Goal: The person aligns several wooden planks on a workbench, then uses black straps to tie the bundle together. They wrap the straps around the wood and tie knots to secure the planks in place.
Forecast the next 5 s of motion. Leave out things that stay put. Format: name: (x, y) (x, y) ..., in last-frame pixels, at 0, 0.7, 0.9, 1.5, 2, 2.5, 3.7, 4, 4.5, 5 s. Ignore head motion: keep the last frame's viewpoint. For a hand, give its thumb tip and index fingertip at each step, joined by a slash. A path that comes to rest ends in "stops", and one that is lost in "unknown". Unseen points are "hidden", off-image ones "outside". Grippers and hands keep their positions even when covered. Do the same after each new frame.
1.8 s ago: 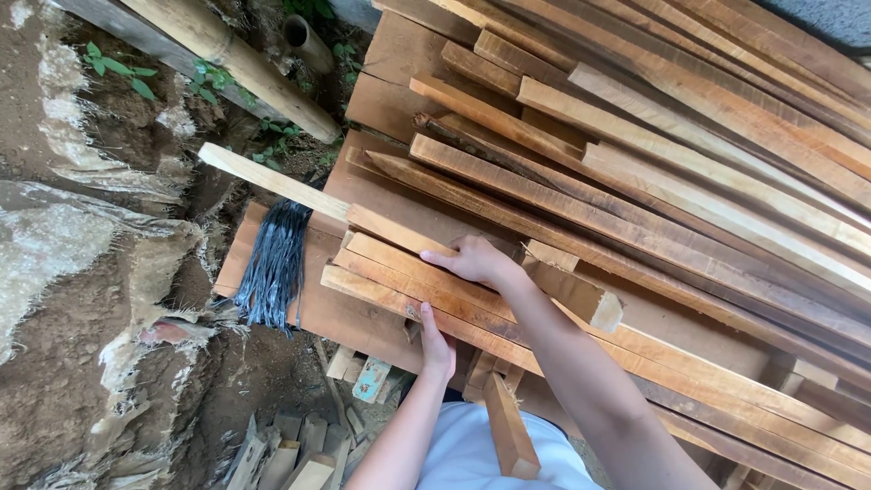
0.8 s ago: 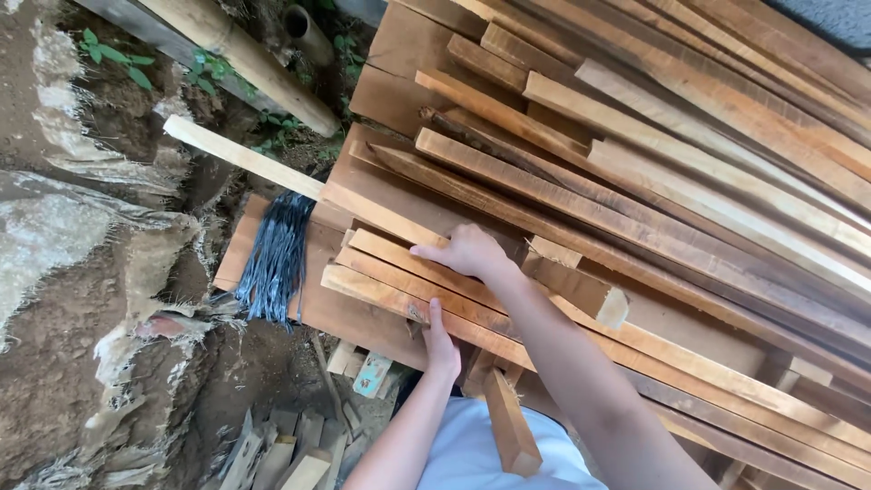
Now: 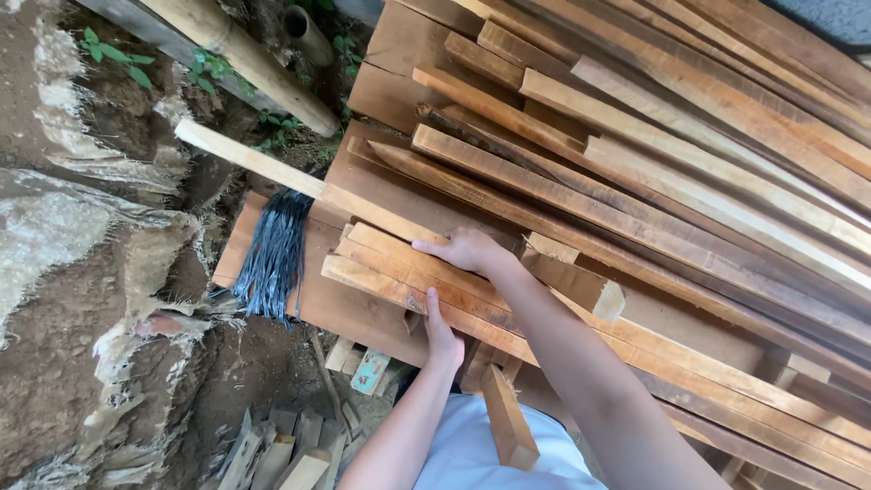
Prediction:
bundle of long wooden planks: (585, 340) (585, 341) (588, 345) (589, 346) (604, 346) (643, 358) (662, 364) (622, 339) (620, 345) (642, 350)
left hand: (431, 285)/(432, 285) (430, 285)/(433, 284) (431, 286)/(433, 284) (433, 286)/(435, 283) (444, 283)/(451, 291) (448, 283)/(450, 299) (456, 280)/(446, 298) (451, 275)/(450, 291) (445, 285)/(442, 292) (442, 277)/(439, 286)
right hand: (418, 244)/(442, 254) (436, 252)/(456, 248) (439, 252)/(460, 247) (442, 252)/(458, 247) (478, 298)/(493, 265) (567, 370)/(621, 328) (547, 329)/(553, 330) (460, 244)/(476, 250) (461, 244)/(467, 240) (528, 333)/(531, 292)

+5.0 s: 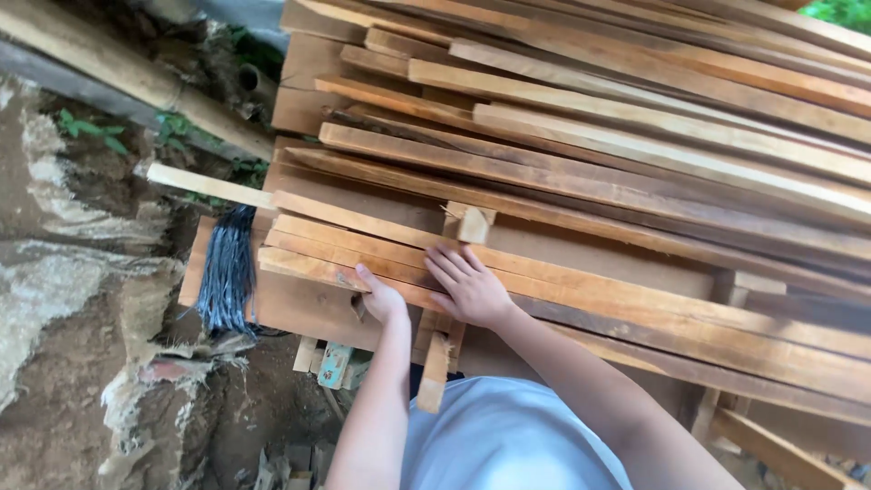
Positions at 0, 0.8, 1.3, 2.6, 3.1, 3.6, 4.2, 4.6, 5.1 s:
bundle of long wooden planks: (551, 299) (615, 318) (630, 326) (632, 324) (626, 315) (572, 298) (544, 295) (554, 291) (556, 292)
left hand: (360, 264)/(371, 278) (526, 411)/(509, 377) (612, 377)/(614, 288) (587, 367)/(598, 303) (557, 387)/(557, 383) (370, 280)/(375, 286) (370, 259)/(386, 276) (374, 257)/(392, 271) (386, 271)/(388, 281)
right hand: (432, 296)/(426, 258) (678, 367)/(637, 357) (686, 348)/(658, 344) (762, 378)/(705, 364) (661, 355)/(737, 371) (416, 268)/(420, 229) (366, 234)/(420, 230) (390, 275)/(395, 220) (420, 314)/(407, 238)

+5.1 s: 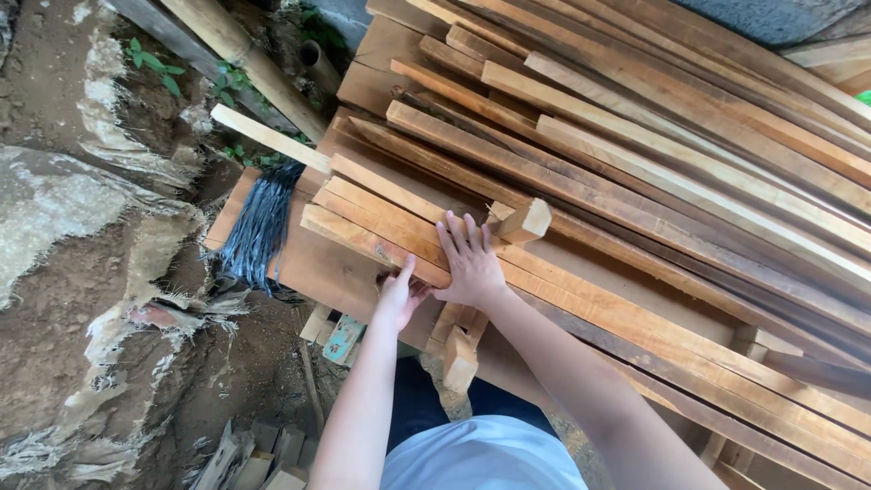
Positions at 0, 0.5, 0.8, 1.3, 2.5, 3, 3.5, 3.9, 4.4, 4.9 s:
bundle of long wooden planks: (565, 310) (558, 294) (569, 291) (571, 302) stops
black strap: hidden hidden hidden hidden (260, 189) (367, 266) (436, 276) (459, 274) (455, 261) (454, 287)
left hand: (413, 251)/(407, 264) (413, 269)/(402, 276) (341, 277)/(338, 271) (241, 231)/(237, 221) (249, 248)/(254, 247) (270, 252)/(265, 245) (262, 244)/(262, 241) (368, 247)/(397, 251) (391, 254)/(415, 250) (424, 289)/(423, 291)
right hand: (436, 299)/(441, 224) (435, 302)/(442, 222) (452, 298)/(463, 218) (323, 232)/(349, 188) (270, 212)/(262, 208) (347, 179)/(353, 185) (462, 176)/(459, 175) (416, 180)/(446, 204) (409, 173)/(442, 191) (439, 197)/(431, 186)

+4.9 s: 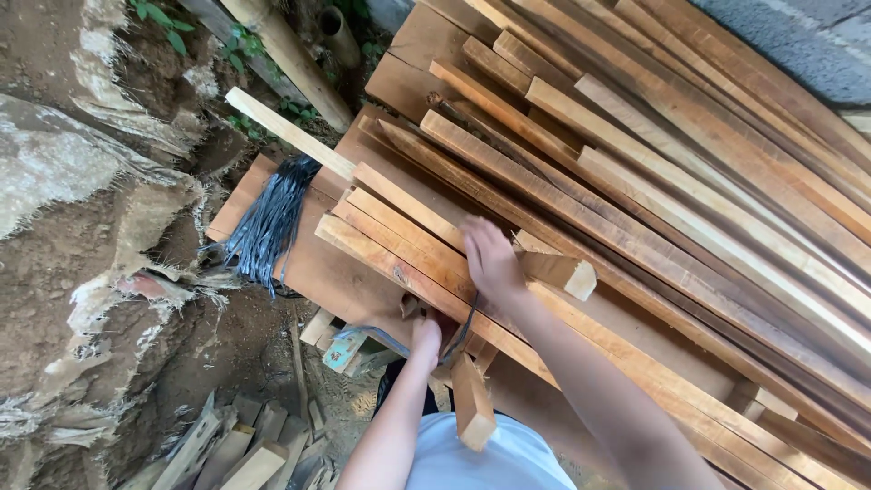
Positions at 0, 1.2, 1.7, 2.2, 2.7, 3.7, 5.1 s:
black strap: (465, 324) (428, 271) (413, 267) (479, 314) (467, 314) (462, 236) (477, 271)
left hand: (430, 314)/(428, 313) (417, 296)/(429, 301) (420, 301)/(430, 302) (429, 346)/(436, 361) (443, 372)/(450, 391) (487, 259)/(475, 253) (488, 284)/(481, 268)
right hand: (467, 238)/(460, 224) (476, 237)/(485, 248) (458, 225)/(462, 240) (489, 251)/(486, 248) (490, 252)/(486, 262) (488, 270)/(480, 263) (493, 251)/(491, 262)

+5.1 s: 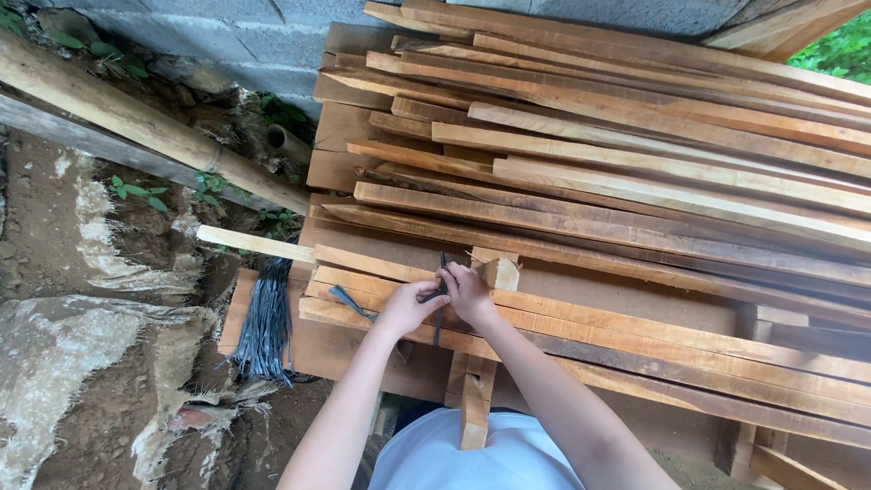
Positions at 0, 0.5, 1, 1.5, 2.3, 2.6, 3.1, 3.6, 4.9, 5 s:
left hand: (447, 301)/(440, 288) (431, 310)/(434, 305) (449, 286)/(446, 287) (438, 267)/(442, 271) (445, 287)/(439, 275) (451, 282)/(443, 285) (438, 278)/(441, 278) stops
right hand: (441, 271)/(445, 280) (449, 284)/(443, 281) (442, 286)/(445, 289) (436, 285)/(447, 291) (442, 263)/(446, 281) (447, 256)/(442, 272) (445, 272)/(450, 265) (451, 287)/(442, 287) (451, 277)/(444, 276) (454, 265)/(447, 272)

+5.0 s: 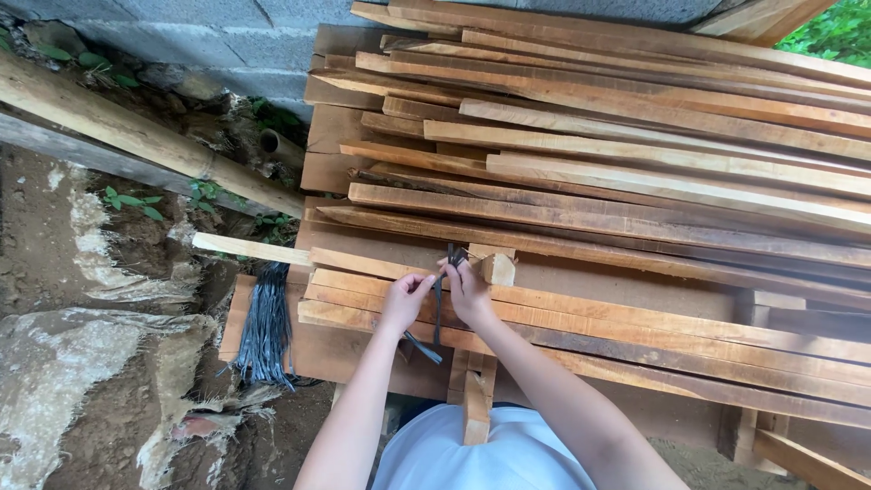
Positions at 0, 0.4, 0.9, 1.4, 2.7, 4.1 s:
black strap: (438, 283) (439, 282) (438, 287) (429, 289) (438, 308) (443, 299)
left hand: (433, 280)/(432, 283) (441, 282)/(440, 308) (435, 305)/(444, 319) (422, 245)/(427, 256) (440, 310)/(442, 330) (443, 311)/(445, 332)
right hand: (447, 264)/(440, 271) (449, 241)/(439, 254) (441, 250)/(447, 254) (441, 253)/(442, 258) (435, 266)/(442, 275) (439, 268)/(445, 269)

